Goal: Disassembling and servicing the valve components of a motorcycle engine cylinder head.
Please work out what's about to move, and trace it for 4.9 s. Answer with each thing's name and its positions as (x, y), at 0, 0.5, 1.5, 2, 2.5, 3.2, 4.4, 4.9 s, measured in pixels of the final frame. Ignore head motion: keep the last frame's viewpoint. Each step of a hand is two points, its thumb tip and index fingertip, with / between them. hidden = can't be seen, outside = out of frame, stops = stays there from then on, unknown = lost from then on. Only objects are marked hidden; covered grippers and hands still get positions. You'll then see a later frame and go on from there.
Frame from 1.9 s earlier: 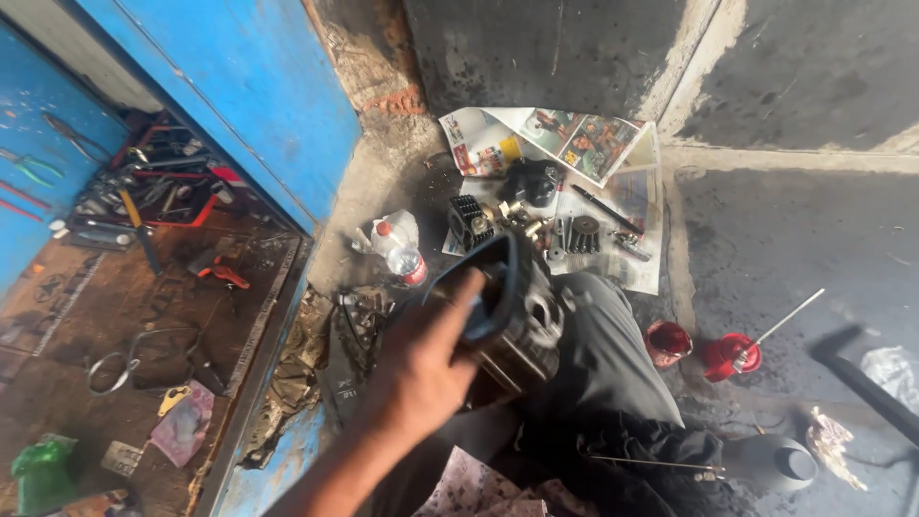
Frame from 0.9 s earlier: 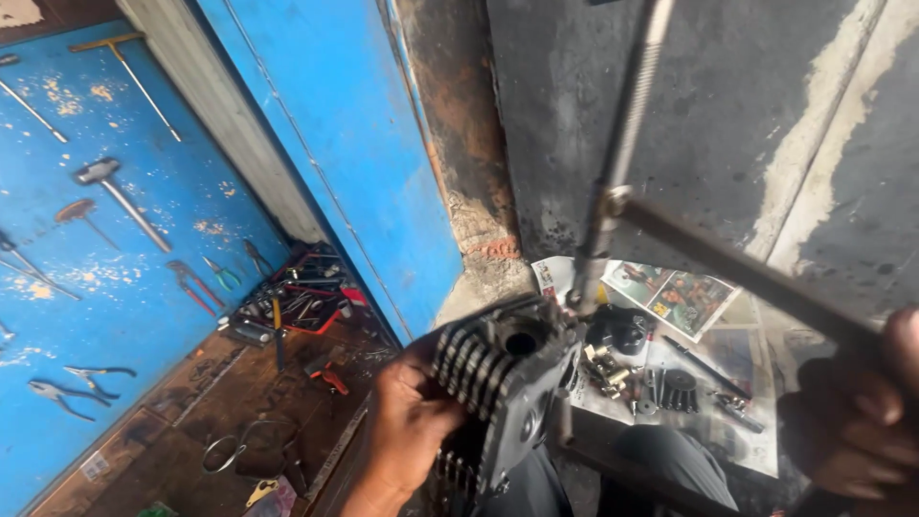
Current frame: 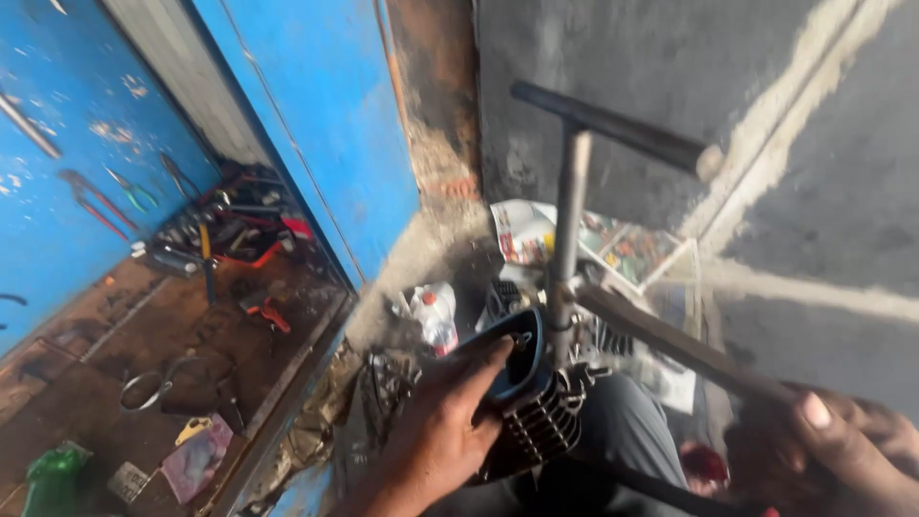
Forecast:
finned motorcycle cylinder head: (526, 395) (525, 407) (527, 412) (526, 423) (528, 427) stops
T-handle valve spring compressor: (567, 292) (562, 306) (638, 417) (608, 416) (601, 398) (606, 398) (599, 389) (603, 391)
left hand: (493, 421)/(507, 346) (507, 442)/(536, 370) (536, 485)/(548, 448) (539, 510)/(549, 464) (547, 497)/(546, 470) (548, 494)/(550, 470) (546, 488)/(547, 473) (542, 493)/(544, 477)
right hand: (817, 396)/(800, 448) (785, 394)/(775, 454) (784, 475)/(742, 450) (664, 450)/(661, 423) (668, 402)/(680, 382) (674, 395)/(654, 376) (658, 380)/(656, 347) (662, 403)/(639, 358)

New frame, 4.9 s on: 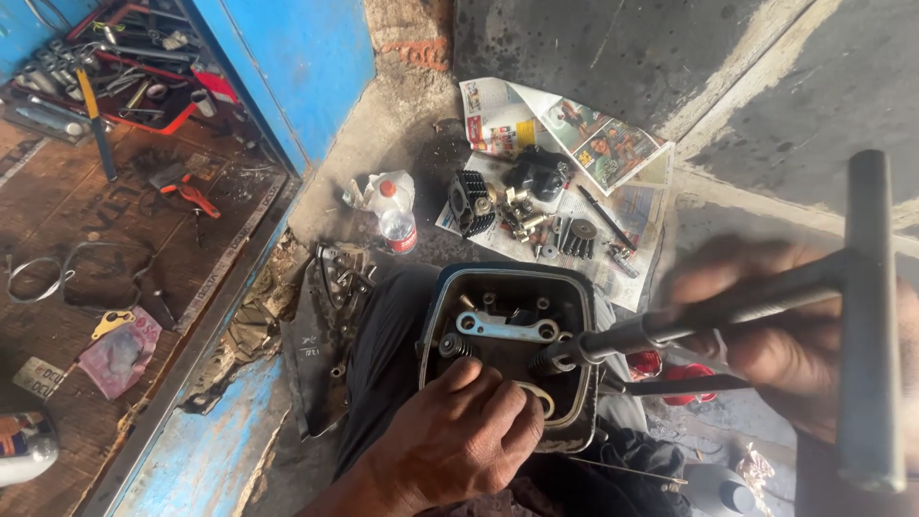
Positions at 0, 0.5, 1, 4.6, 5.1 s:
finned motorcycle cylinder head: (508, 356) (509, 358) (507, 364) (518, 378) (498, 383)
T-handle valve spring compressor: (635, 335) (627, 343) (606, 346) (605, 337) (577, 342)
left hand: (517, 422)/(520, 406) (519, 417)/(520, 408) (515, 426)/(519, 418) (574, 379)/(591, 354) (571, 395)/(581, 367)
right hand: (726, 362)/(688, 295) (692, 366)/(675, 290) (751, 380)/(735, 308) (840, 280)/(827, 211) (699, 113)/(695, 55)

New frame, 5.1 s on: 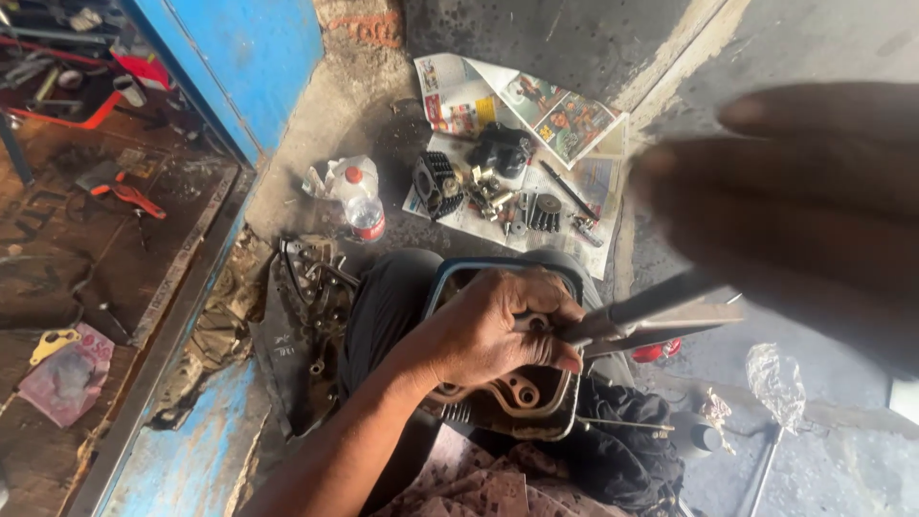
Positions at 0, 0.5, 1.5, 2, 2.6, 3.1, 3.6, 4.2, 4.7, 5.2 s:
finned motorcycle cylinder head: (510, 366) (520, 354) (510, 360) (502, 387) (503, 389) (503, 384) (521, 380) (534, 379) (523, 381) (544, 375)
T-handle valve spring compressor: (603, 320) (609, 321) (616, 322) (601, 298) (622, 310) (618, 297) (623, 295) (632, 297) (625, 293) (632, 289)
left hand: (583, 372)/(591, 344) (515, 268)/(507, 226) (485, 309)/(459, 306) (595, 332)/(600, 311) (601, 353)/(645, 292) (619, 338)/(643, 289) (629, 333)/(650, 279) (627, 340)/(634, 312) (629, 330)/(622, 312) (627, 339)/(624, 318)

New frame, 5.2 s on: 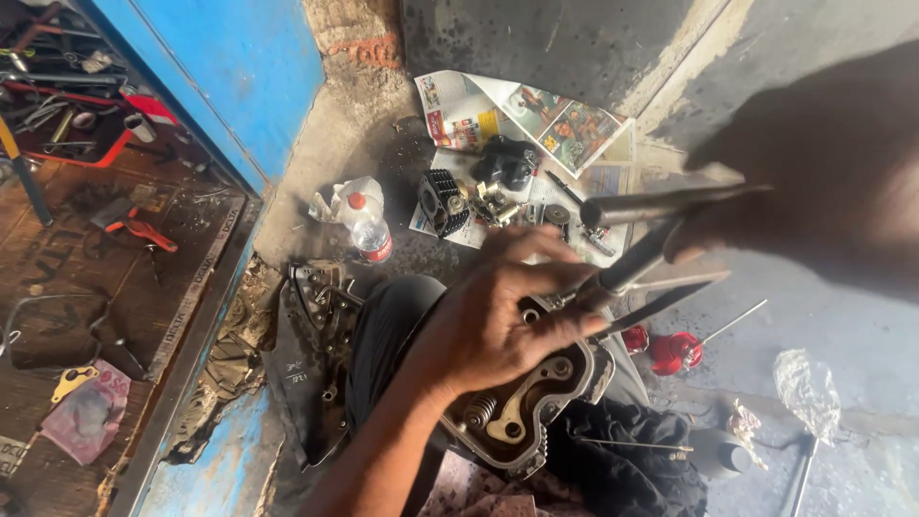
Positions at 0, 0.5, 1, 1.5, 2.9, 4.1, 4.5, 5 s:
finned motorcycle cylinder head: (517, 385) (517, 363) (515, 384) (511, 374) hidden hidden hidden (658, 263)
T-handle valve spring compressor: (600, 290) (591, 306) (571, 292) (535, 275) (570, 304) hidden hidden (628, 176)
left hand: (598, 343)/(596, 320) (582, 342)/(538, 328) (541, 346)/(521, 327) (489, 305)/(477, 261) unknown
right hand: (739, 214)/(732, 138) (675, 222)/(671, 195) (650, 258)/(637, 231) (764, 207)/(687, 259) (708, 175)/(659, 189) (565, 199)/(569, 200) (576, 216)/(572, 216) unknown

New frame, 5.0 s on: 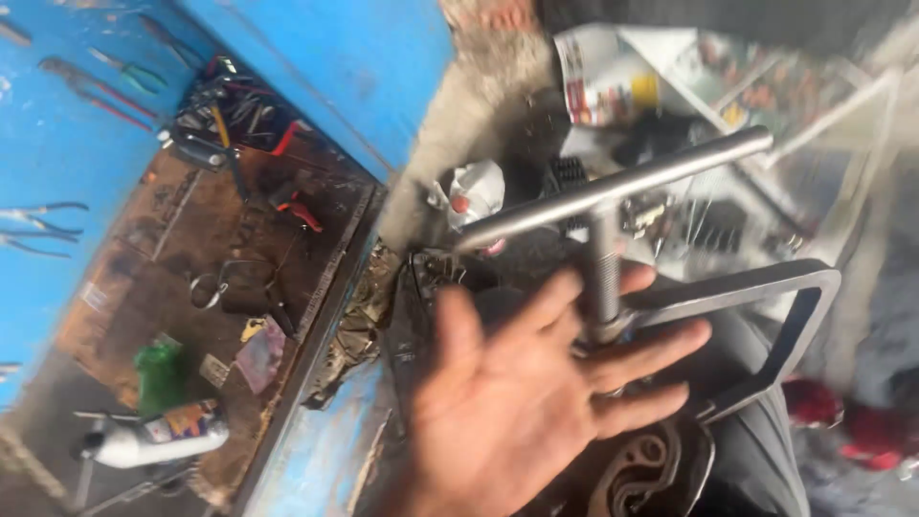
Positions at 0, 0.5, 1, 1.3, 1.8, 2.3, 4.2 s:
finned motorcycle cylinder head: (639, 467) outside outside outside outside outside hidden
T-handle valve spring compressor: (615, 319) (462, 415) (473, 429) (474, 434) (480, 437) (504, 408) hidden
small valve keeper: hidden hidden hidden outside outside (458, 516) hidden
left hand: (428, 318)/(609, 258) (305, 402)/(471, 315) (307, 406)/(467, 317) (293, 415)/(474, 314) (302, 420)/(476, 323) (287, 403)/(469, 309) unknown

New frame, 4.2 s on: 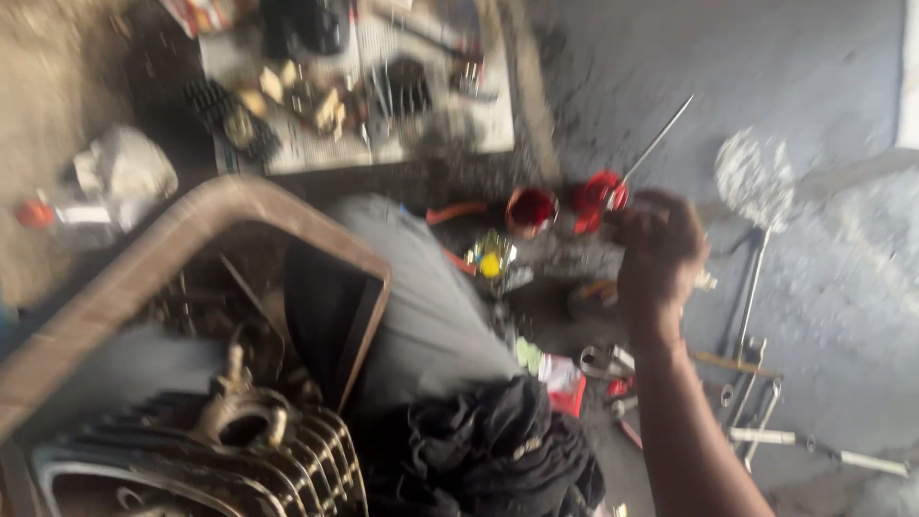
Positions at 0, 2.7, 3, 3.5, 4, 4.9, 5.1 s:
thin metal rod: hidden (560, 308) (457, 392) (394, 423) (420, 360) (374, 458) (377, 458)
right hand: (618, 218)/(638, 190) (607, 325)/(601, 326) (513, 437)/(506, 444) (456, 470)/(431, 476) (498, 365)/(477, 364) outside (412, 506)/(405, 516)

